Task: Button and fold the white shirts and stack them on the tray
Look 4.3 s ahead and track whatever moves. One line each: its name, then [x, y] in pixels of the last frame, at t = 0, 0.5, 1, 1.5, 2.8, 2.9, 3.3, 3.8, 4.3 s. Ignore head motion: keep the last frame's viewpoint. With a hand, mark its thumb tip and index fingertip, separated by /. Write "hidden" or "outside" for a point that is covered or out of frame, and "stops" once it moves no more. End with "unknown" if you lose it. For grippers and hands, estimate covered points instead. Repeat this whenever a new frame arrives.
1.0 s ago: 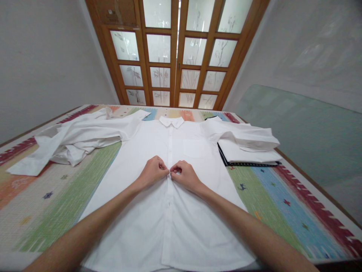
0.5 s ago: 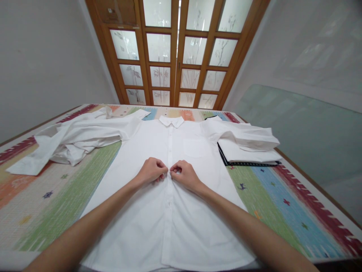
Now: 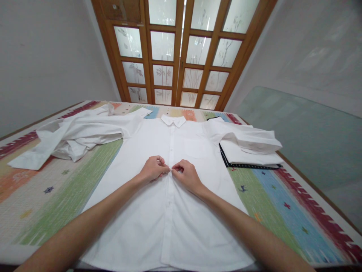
left hand: [170, 170]/[164, 164] [170, 170]/[161, 165] [169, 171]/[159, 165] [170, 170]/[168, 169] [170, 170]/[170, 169] [170, 171]/[170, 170] [168, 170]/[169, 169] [168, 171]/[166, 168] [166, 170]/[166, 169]

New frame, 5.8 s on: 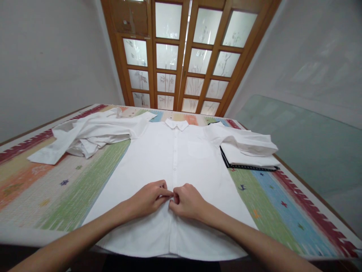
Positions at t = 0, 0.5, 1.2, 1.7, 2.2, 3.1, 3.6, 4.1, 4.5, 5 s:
left hand: [169, 198]/[177, 201] [172, 201]/[175, 202] [173, 200]/[173, 201] [173, 201]/[172, 207] [172, 203]/[170, 211] [172, 196]/[171, 200] [170, 197]/[169, 201] [167, 200]/[173, 198] [162, 210]/[172, 190] [149, 189]/[156, 172]
right hand: [172, 202]/[175, 205] [183, 203]/[178, 203] [180, 202]/[178, 204] [183, 209]/[173, 210] [182, 205]/[173, 202] [173, 200]/[176, 203] [177, 200]/[176, 203] [175, 200]/[175, 202] [173, 222]/[168, 210] [178, 254]/[161, 229]

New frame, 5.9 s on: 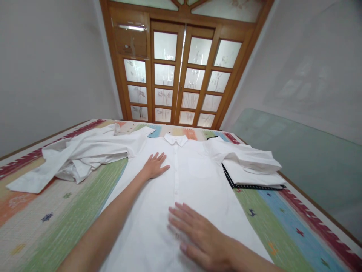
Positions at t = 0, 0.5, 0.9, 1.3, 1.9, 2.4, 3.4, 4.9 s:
left hand: [169, 166]/[166, 156] [170, 169]/[172, 159] [173, 172]/[174, 159] [158, 159]/[153, 151] [177, 165]/[178, 158] [175, 165]/[175, 160] [173, 164]/[175, 160] [168, 164]/[174, 161]
right hand: [181, 248]/[169, 221] [175, 155]/[173, 151] [174, 158]/[175, 152] [191, 161]/[194, 154] [184, 155]/[181, 153] [175, 151]/[172, 150] [177, 151]/[172, 148] [177, 158]/[176, 157]

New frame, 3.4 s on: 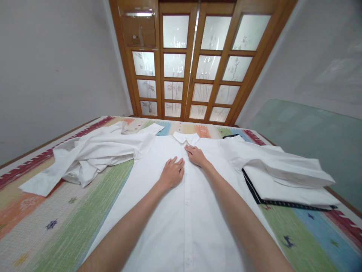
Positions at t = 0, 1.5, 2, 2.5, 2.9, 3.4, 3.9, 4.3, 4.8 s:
left hand: [183, 169]/[186, 163] [177, 168]/[184, 164] [174, 167]/[180, 166] [173, 166]/[179, 165] [174, 166]/[179, 165] [178, 169]/[185, 164] [180, 166]/[183, 165] [187, 173]/[188, 165] [183, 169]/[182, 161]
right hand: [188, 152]/[183, 149] [188, 161]/[186, 159] [185, 160]/[186, 159] [185, 160]/[184, 157] [185, 159]/[188, 160] [187, 159]/[187, 161] [186, 161]/[187, 161] [195, 163]/[193, 156] [192, 160]/[191, 153]

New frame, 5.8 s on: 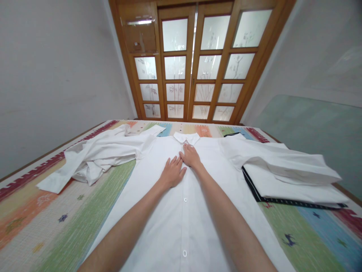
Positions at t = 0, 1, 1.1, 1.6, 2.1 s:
left hand: [185, 168]/[185, 160] [185, 170]/[187, 172] [185, 170]/[186, 172] [177, 165]/[180, 160] [177, 166]/[179, 159]
right hand: [181, 152]/[183, 146] [186, 150]/[183, 147] [188, 151]/[183, 148] [186, 158]/[186, 151] [183, 160]/[182, 152]

